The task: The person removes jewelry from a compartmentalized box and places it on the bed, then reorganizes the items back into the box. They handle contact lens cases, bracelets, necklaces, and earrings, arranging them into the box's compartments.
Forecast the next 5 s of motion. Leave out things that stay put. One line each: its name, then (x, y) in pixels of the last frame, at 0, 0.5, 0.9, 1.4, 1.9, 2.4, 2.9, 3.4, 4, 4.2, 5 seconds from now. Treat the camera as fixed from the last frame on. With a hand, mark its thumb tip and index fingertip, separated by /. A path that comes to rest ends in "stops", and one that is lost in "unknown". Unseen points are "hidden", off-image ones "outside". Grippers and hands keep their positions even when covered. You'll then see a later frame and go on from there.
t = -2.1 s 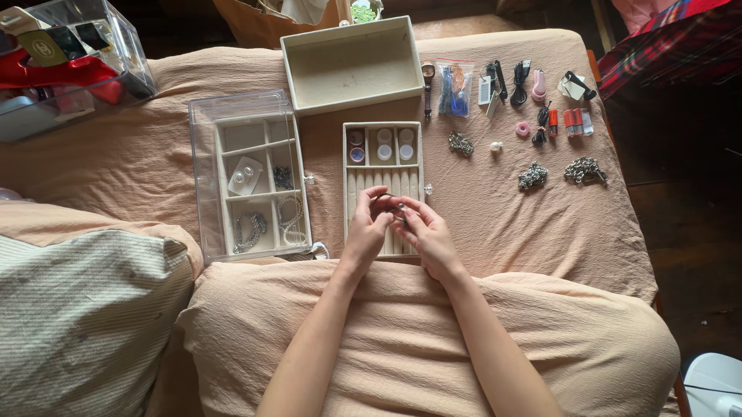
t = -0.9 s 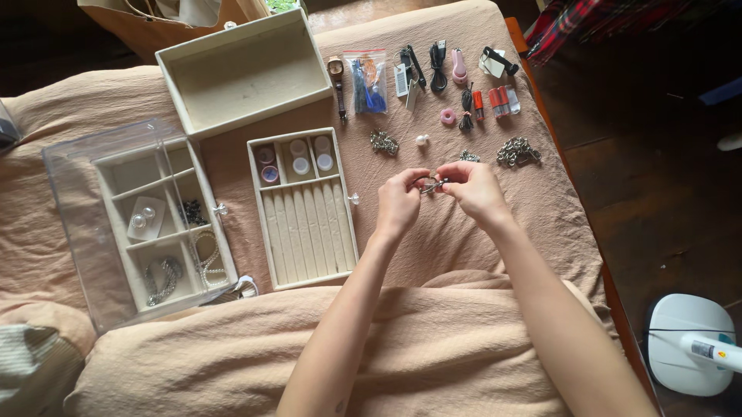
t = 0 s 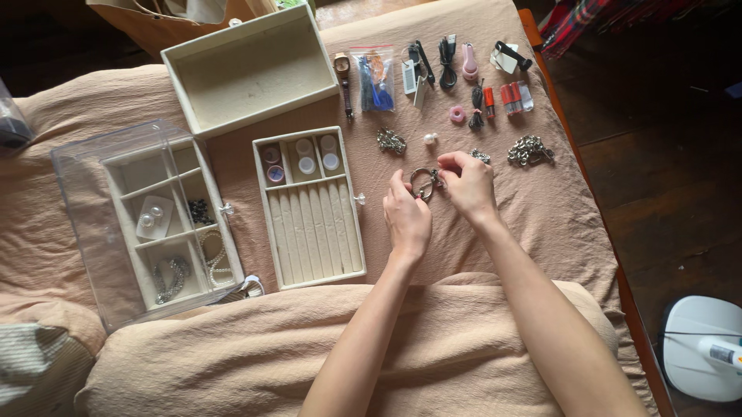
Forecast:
pink and purple contact lens case: (274, 164) (274, 164) (274, 164) (274, 164) (271, 173) (269, 169) (291, 165) (435, 175) (549, 186) (555, 187) (548, 191)
left hand: (416, 200)/(399, 172) (360, 205)/(364, 194) (300, 225)/(306, 215) (261, 201)/(258, 192) (261, 194)/(271, 192) (253, 195)/(247, 175) (267, 191)/(270, 183) (420, 200)/(421, 185) (542, 221)/(552, 195) (553, 223)/(559, 202) (496, 208)/(499, 185)
right hand: (441, 170)/(440, 158) (405, 192)/(399, 182) (342, 221)/(340, 209) (285, 208)/(279, 185) (273, 189)/(265, 172) (268, 178)/(267, 177) (286, 180)/(288, 178) (436, 190)/(436, 187) (560, 195)/(559, 190) (570, 197)/(567, 189) (519, 185)/(517, 179)

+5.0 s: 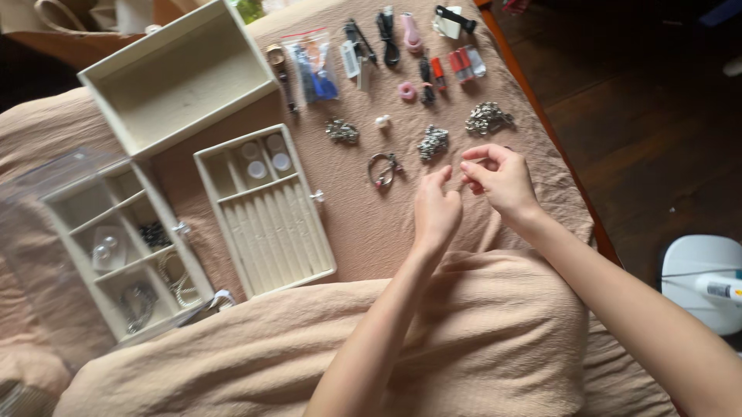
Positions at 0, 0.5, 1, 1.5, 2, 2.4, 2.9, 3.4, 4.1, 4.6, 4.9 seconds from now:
white contact lens case: (253, 160) (253, 160) (253, 160) (260, 172) (258, 175) (297, 186) (412, 174) (465, 173) (469, 169) (465, 175) (466, 175)
left hand: (447, 192)/(448, 168) (308, 204)/(303, 184) (245, 208)/(236, 189) (251, 200)/(242, 180) (251, 209)/(242, 186) (280, 198)/(286, 203) (409, 186)/(402, 186) (463, 180)/(456, 180) (463, 184)/(457, 177) (409, 183)/(402, 177) (353, 178)/(355, 169)
right hand: (465, 165)/(463, 159) (321, 200)/(319, 197) (253, 203)/(256, 184) (254, 194)/(253, 185) (261, 189)/(257, 189) (300, 188)/(302, 190) (425, 181)/(426, 183) (479, 180)/(476, 181) (488, 170)/(486, 167) (459, 162)/(459, 160) (383, 170)/(380, 166)

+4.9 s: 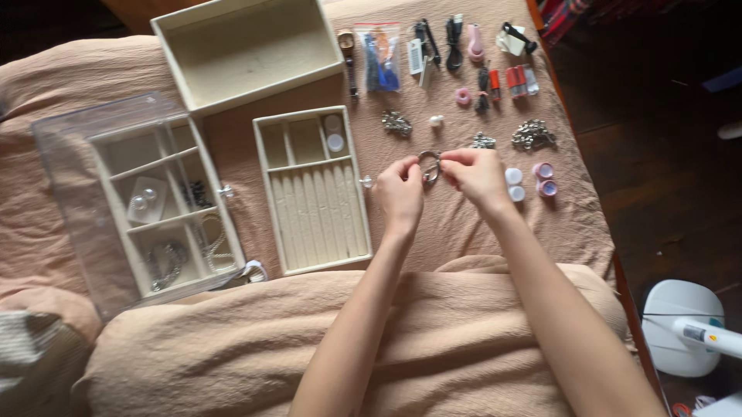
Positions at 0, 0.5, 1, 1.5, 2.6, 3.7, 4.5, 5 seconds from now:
white contact lens case: (334, 133) (334, 133) (338, 133) (341, 137) (488, 181) stops
left hand: (414, 165)/(414, 156) (321, 161)/(325, 153) (320, 165)/(330, 154) (319, 165)/(322, 150) (478, 202)/(483, 184) (469, 209)/(468, 191) (337, 217)/(333, 195) (291, 241)/(264, 223)
right hand: (442, 162)/(439, 158) (352, 154)/(348, 144) (329, 150)/(337, 140) (328, 153)/(341, 142) (494, 198)/(503, 182) (512, 189)/(513, 178) (382, 224)/(385, 211) (354, 231)/(361, 211)

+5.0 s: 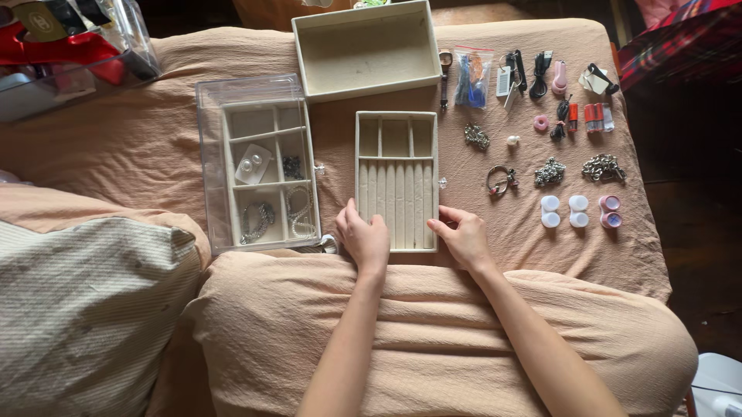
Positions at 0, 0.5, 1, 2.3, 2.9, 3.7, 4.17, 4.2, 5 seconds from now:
cream six-compartment jewelry tray: (270, 174) (270, 174) (270, 174) (269, 170) (277, 170) (293, 165) (300, 163) (300, 163) (331, 160)
left hand: (373, 220)/(350, 201) (374, 220)/(351, 201) (370, 219)/(350, 201) (329, 228)/(327, 227) (330, 228)/(321, 225) (332, 233)/(326, 229) (326, 230)/(335, 235) stops
right hand: (430, 223)/(437, 208) (433, 220)/(439, 207) (434, 216)/(439, 206) (304, 197)/(308, 194) (313, 197)/(317, 198) (330, 192)/(338, 195) (336, 191)/(344, 195) (337, 191)/(345, 195) (371, 189)/(376, 196)

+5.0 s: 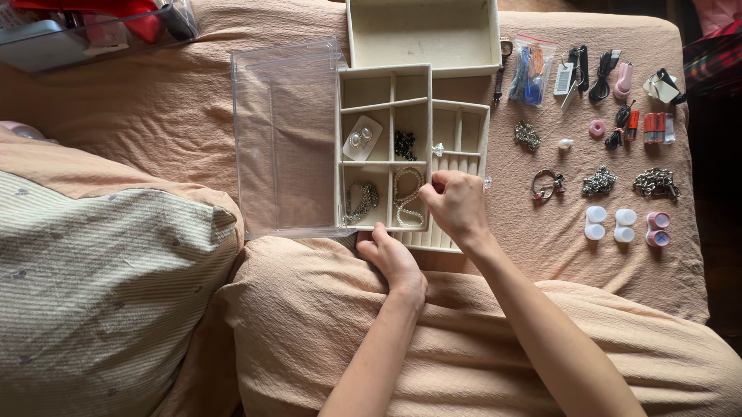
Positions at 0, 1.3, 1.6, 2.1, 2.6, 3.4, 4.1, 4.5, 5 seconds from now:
cream six-compartment jewelry tray: (384, 148) (429, 153) (452, 166) stops
silver chain bracelet: (361, 202) (361, 202) (361, 202) (361, 202) (361, 202) (438, 216) (446, 209) (478, 213) (577, 219)
left hand: (376, 226)/(378, 230) (389, 220)/(370, 222) (412, 226)/(398, 208) (410, 225)/(405, 208) (418, 227)/(409, 206) (454, 223)/(445, 222) (452, 216)/(448, 212) (491, 199)/(488, 191) (565, 220)/(557, 209)
right hand: (426, 185)/(429, 193) (473, 195)/(470, 192) (500, 208)/(492, 206) (496, 217)/(492, 208) (494, 219)/(496, 209) (507, 222)/(504, 210) (462, 244)/(458, 243) (482, 247)/(472, 238) (611, 214)/(604, 198)

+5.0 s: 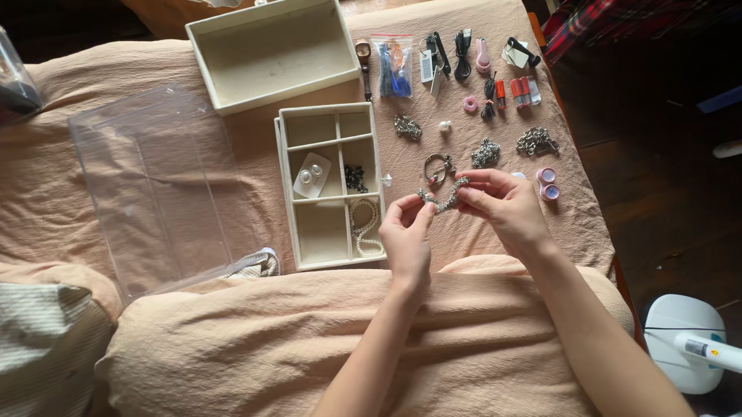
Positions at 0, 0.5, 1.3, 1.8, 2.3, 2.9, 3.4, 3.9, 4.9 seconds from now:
silver chain bracelet: (444, 202) (441, 146) (395, 160) (402, 165) stops
white pearl necklace: (365, 227) (365, 227) (365, 227) (365, 227) (365, 227) (365, 220) (401, 213) (471, 203) (453, 212)
left hand: (429, 206)/(424, 197) (432, 196)/(418, 184) (426, 193)/(399, 175) (432, 209)/(408, 184) (364, 239)/(357, 229) (364, 241)/(355, 238) (400, 221)/(403, 204) (461, 219)/(468, 202) (447, 233)/(435, 202)
right hand: (465, 190)/(458, 175) (449, 140)/(445, 126) (403, 152)/(403, 139) (427, 151)/(421, 141) (380, 221)/(375, 214) (372, 244)/(369, 238) (410, 219)/(406, 213) (493, 198)/(486, 188) (465, 205)/(467, 191)

